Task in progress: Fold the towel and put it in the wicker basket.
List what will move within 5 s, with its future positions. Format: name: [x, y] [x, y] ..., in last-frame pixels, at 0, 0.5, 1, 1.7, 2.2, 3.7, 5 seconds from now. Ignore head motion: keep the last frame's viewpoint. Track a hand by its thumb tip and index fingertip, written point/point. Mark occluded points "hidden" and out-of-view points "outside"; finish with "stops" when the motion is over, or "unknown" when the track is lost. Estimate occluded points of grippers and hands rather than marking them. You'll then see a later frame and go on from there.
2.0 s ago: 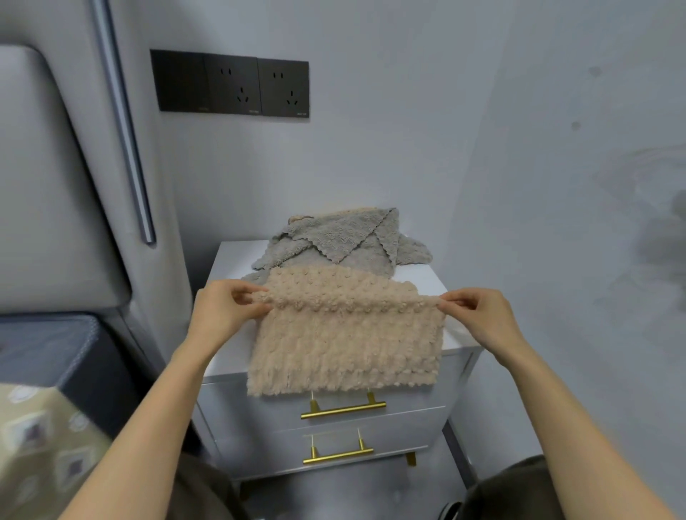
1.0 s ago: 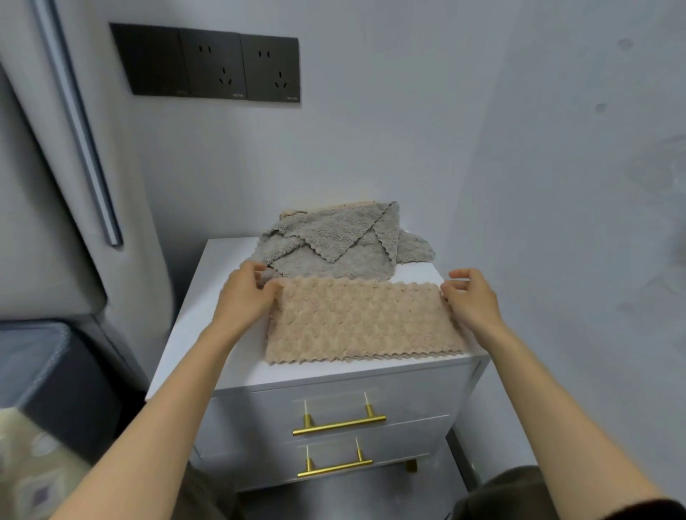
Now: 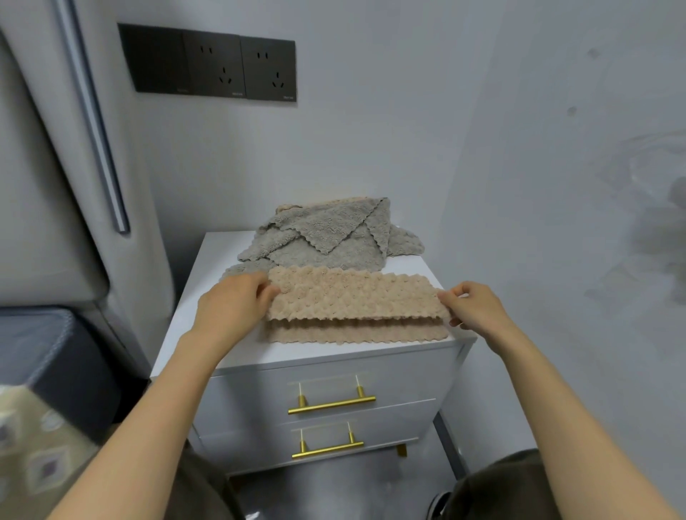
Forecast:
beige towel: [356, 301] [353, 306] [370, 321] [356, 294] [350, 288] [355, 281] [355, 279]
left hand: [275, 279]/[259, 299] [287, 300]/[258, 322] [308, 329]/[270, 347] [320, 332]/[290, 325] [324, 324]/[294, 315] [329, 309]/[317, 333] [330, 327]/[339, 321]
right hand: [438, 291]/[446, 302] [428, 309]/[446, 328] [462, 296]/[458, 293] [409, 230]/[397, 220] [382, 231]/[372, 212] [395, 318]/[401, 327] [395, 327]/[386, 317]

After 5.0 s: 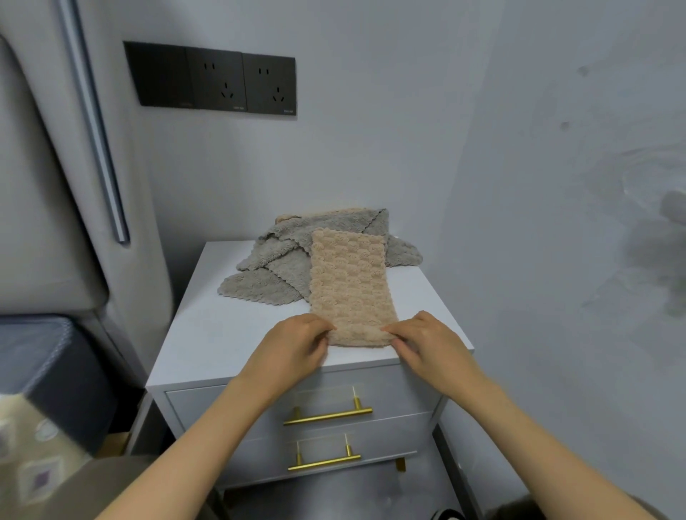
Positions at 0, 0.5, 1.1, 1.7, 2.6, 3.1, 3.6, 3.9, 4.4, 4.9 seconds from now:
beige towel: [352, 289] [355, 294] [353, 290] [353, 290] [354, 304] [353, 299] [354, 300] [355, 307] stops
left hand: [327, 337]/[335, 331] [323, 317]/[323, 315] [331, 326]/[347, 320] [326, 328]/[339, 316] [329, 314]/[321, 316] [331, 352]/[341, 336] [325, 326]/[343, 311] [329, 318]/[335, 308] [324, 314]/[313, 314] [342, 334]/[345, 327]
right hand: [391, 338]/[382, 328] [389, 320]/[396, 324] [384, 328]/[369, 319] [388, 331]/[373, 312] [391, 317]/[402, 316] [380, 343]/[366, 325] [395, 330]/[379, 310] [399, 319]/[392, 319] [395, 308]/[398, 306] [381, 343]/[362, 319]

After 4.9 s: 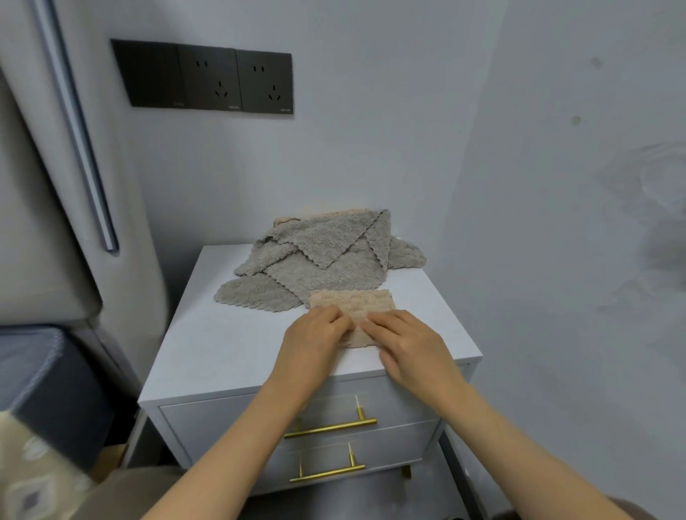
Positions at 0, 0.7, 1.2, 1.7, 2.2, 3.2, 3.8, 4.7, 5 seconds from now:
beige towel: [353, 314] [358, 316] [361, 329] [360, 333] [413, 334] outside outside outside outside
left hand: [344, 342]/[347, 335] [324, 324]/[338, 305] [320, 317]/[309, 334] [325, 324]/[313, 339] [372, 330]/[363, 330] outside outside outside outside
right hand: [385, 350]/[365, 325] [398, 319]/[389, 315] [398, 320]/[406, 336] [399, 327]/[406, 334] [465, 317]/[457, 316] outside outside outside outside

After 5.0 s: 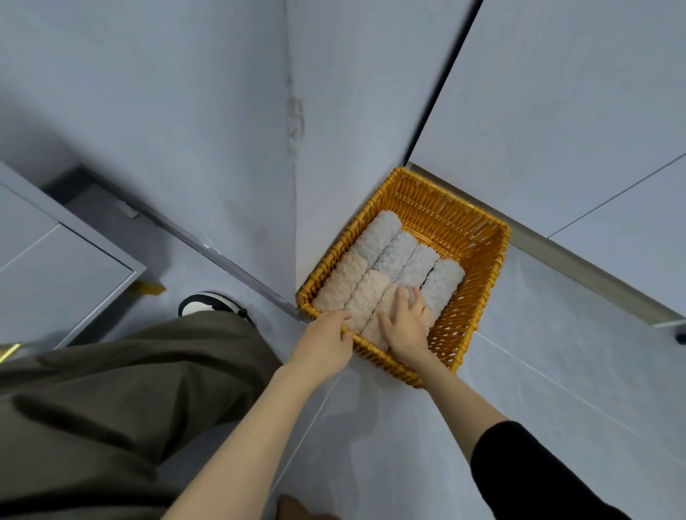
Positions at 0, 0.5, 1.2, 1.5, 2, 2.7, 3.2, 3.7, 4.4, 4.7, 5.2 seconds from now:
beige towel: [383, 318] [384, 317] [388, 344] [388, 344] hidden hidden hidden hidden hidden hidden hidden
left hand: [350, 328]/[350, 305] [352, 321]/[355, 300] [309, 246]/[318, 223] [55, 191]/[78, 143] unknown
right hand: [380, 308]/[402, 284] [366, 333]/[391, 291] [379, 267]/[360, 255] [199, 220]/[162, 190] unknown

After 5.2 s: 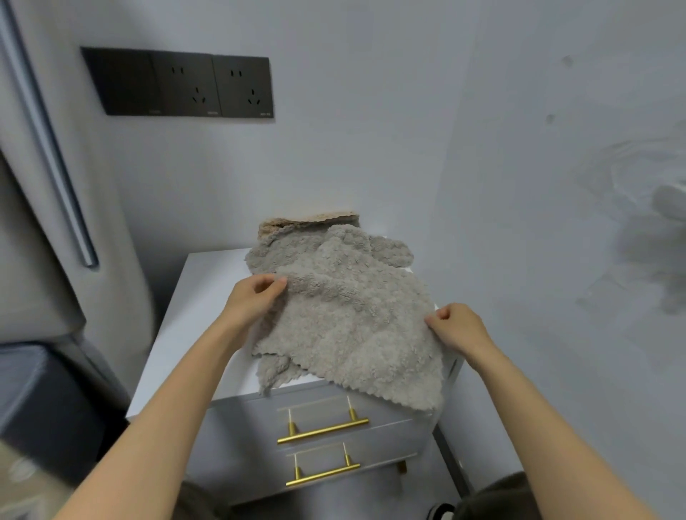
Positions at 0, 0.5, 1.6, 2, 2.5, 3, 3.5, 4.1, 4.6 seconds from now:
grey towel: [348, 322] [353, 287] [348, 328] [349, 317] [347, 320] [349, 323] [349, 322] [360, 315] [395, 309]
left hand: [288, 274]/[290, 285] [252, 246]/[258, 254] [279, 317]/[257, 331] [269, 292]/[260, 305] [274, 303]/[260, 314] [275, 283]/[270, 305] [278, 276]/[274, 290] [294, 267]/[286, 276] [360, 343]/[357, 332]
right hand: [430, 318]/[443, 328] [465, 259]/[457, 253] [421, 324]/[452, 339] [444, 299]/[448, 308] [437, 305]/[443, 312] [425, 298]/[429, 313] [426, 288]/[427, 292] [439, 294]/[446, 285] [443, 251]/[449, 239]

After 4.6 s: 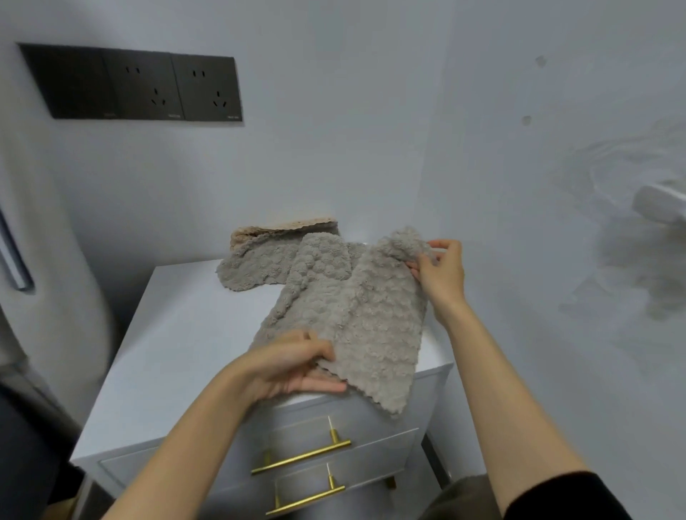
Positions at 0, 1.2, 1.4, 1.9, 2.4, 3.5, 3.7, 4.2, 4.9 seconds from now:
left hand: [338, 361]/[335, 348] [344, 411]/[355, 361] [341, 397]/[350, 360] [351, 342]/[342, 365] [352, 351]/[369, 343] [351, 342]/[346, 348] [351, 342]/[349, 335] [369, 351]/[378, 347] [354, 342]/[364, 339]
right hand: [424, 257]/[430, 245] [397, 399]/[382, 374] [406, 370]/[400, 366] [432, 343]/[432, 350] [430, 347]/[419, 339] [429, 336]/[434, 344] [424, 331]/[437, 332] [410, 351]/[392, 344] [427, 341]/[420, 342]

